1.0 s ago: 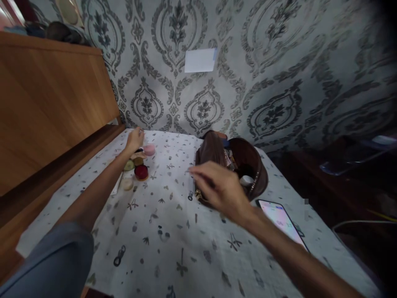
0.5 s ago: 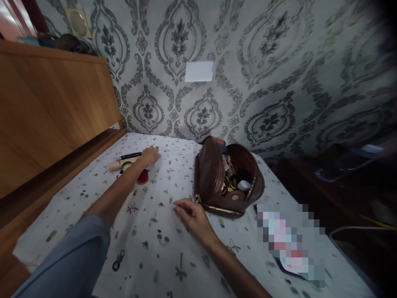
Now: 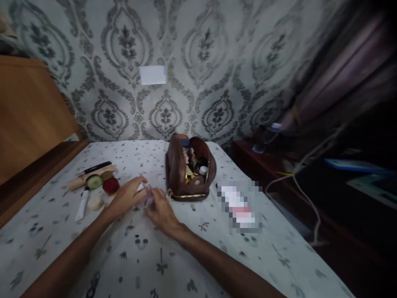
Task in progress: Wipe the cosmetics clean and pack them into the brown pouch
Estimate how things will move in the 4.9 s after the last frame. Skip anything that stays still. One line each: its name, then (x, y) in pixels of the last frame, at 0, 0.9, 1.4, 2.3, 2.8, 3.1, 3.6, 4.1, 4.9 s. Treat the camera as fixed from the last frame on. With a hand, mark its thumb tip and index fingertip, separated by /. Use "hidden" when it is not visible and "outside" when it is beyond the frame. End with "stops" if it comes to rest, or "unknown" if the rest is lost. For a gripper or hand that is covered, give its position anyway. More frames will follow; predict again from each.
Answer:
pink cosmetic jar: (148, 197) (141, 212) (144, 202) (152, 200) (142, 205) (145, 205) (151, 208) (154, 198) (158, 203)
white wipe: (141, 187) (142, 201) (143, 210) (140, 213) (138, 215) (139, 192) (142, 200) (145, 209) (153, 207)
left hand: (147, 187)/(148, 185) (150, 187)/(149, 189) (150, 205)/(150, 185) (156, 201)/(161, 191) (142, 195)/(145, 184) (142, 190)/(145, 185) (149, 202)/(158, 187) (146, 194)/(150, 185) (156, 208)/(162, 195)
right hand: (147, 210)/(147, 190) (138, 228)/(142, 200) (142, 221)/(149, 186) (147, 212)/(150, 197) (139, 224)/(142, 194) (139, 222)/(143, 194) (142, 221)/(144, 201) (145, 211)/(149, 191) (146, 214)/(150, 197)

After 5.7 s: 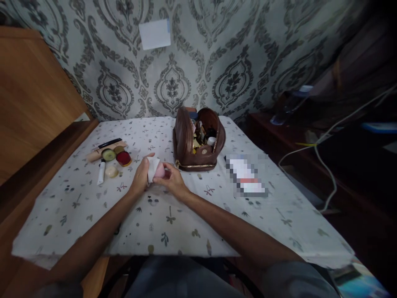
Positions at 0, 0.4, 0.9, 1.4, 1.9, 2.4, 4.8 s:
pink cosmetic jar: (159, 171) (158, 175) (154, 179) (159, 177) (168, 163) (216, 113) (197, 129)
white wipe: (152, 167) (153, 169) (147, 164) (154, 170) (151, 181) (155, 175) (156, 176)
left hand: (146, 157)/(155, 156) (149, 160)/(153, 160) (153, 162)/(156, 163) (157, 163)/(158, 173) (158, 166)/(158, 171) (164, 165)/(163, 171) (164, 164)/(163, 172)
right hand: (150, 180)/(155, 167) (148, 186)/(152, 169) (149, 192)/(147, 166) (151, 184)/(154, 165) (168, 179)/(171, 147) (214, 120)/(223, 105) (207, 128)/(203, 130)

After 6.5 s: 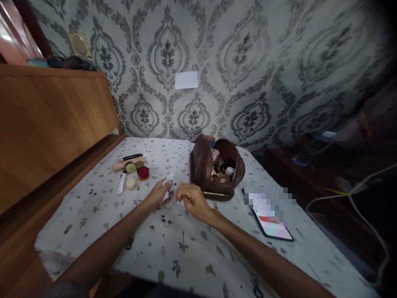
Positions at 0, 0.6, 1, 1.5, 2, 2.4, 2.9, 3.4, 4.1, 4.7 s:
red jar with gold lid: (143, 173) (143, 173) (151, 175) (162, 177) (174, 190) (171, 193) (172, 192) (180, 189) (170, 195) (176, 194)
white wipe: (167, 190) (129, 159) (151, 172) (156, 174) (169, 182) (165, 194) (167, 203) (167, 187) (164, 189) (166, 201)
left hand: (175, 180)/(174, 185) (134, 159)/(137, 160) (150, 175)/(147, 166) (164, 175)/(162, 170) (177, 177)/(179, 179) (175, 180)/(180, 176) (172, 181)/(184, 184) (173, 178)/(173, 177) (168, 174)/(178, 175) (176, 180)/(176, 188)
right hand: (182, 197)/(182, 203) (170, 204)/(165, 207) (169, 205)/(164, 207) (162, 194)/(165, 181) (167, 199)/(179, 185) (166, 205)/(175, 184) (169, 199)/(177, 183) (175, 195)/(182, 182) (167, 204)/(170, 186) (169, 198)/(176, 190)

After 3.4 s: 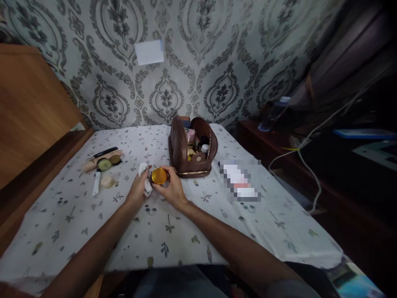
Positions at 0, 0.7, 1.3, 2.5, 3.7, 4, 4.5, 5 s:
red jar with gold lid: (159, 176) (150, 184) (156, 182) (153, 186) (155, 177) (155, 175) (156, 185) (154, 179)
white wipe: (145, 177) (142, 180) (146, 191) (145, 201) (143, 192) (144, 190) (148, 197) (144, 191)
left hand: (150, 167)/(151, 165) (144, 164)/(155, 163) (152, 168)/(154, 176) (154, 176)/(151, 177) (153, 173)/(148, 180) (151, 172)/(151, 164) (155, 173)/(156, 178) (146, 165)/(150, 173)
right hand: (154, 183)/(159, 168) (146, 194)/(147, 175) (147, 187)/(154, 179) (148, 193)/(156, 173) (160, 174)/(162, 177) (157, 178)/(161, 173) (149, 194)/(150, 181) (148, 189)/(153, 170)

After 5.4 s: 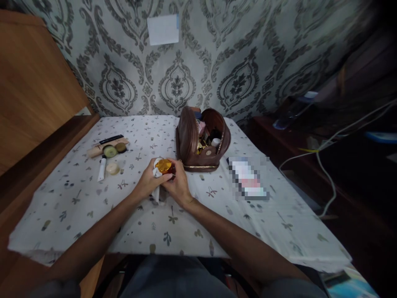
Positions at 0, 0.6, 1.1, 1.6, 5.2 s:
red jar with gold lid: (166, 168) (161, 171) (163, 172) (160, 172) (205, 131)
white wipe: (156, 179) (148, 184) (158, 173) (153, 173) hidden
left hand: (171, 173)/(164, 162) (156, 159)/(154, 170) (166, 176)/(166, 158) (160, 166)/(161, 163) unknown
right hand: (160, 176)/(166, 159) (156, 175)/(158, 163) (166, 164)/(164, 168) (164, 167)/(161, 169) (206, 139)/(203, 123)

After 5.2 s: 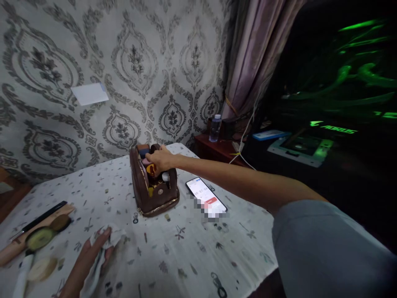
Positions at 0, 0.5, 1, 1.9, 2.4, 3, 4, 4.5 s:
white wipe: hidden (105, 252) (105, 253) (106, 255) (103, 254) (108, 228) (7, 237) hidden
right hand: (156, 176)/(150, 161) (159, 176)/(153, 168) (158, 175)/(153, 161) (156, 177)/(152, 162) (145, 158)/(154, 164) (101, 276)/(97, 263) (101, 272)/(103, 269) (108, 270)/(103, 272)

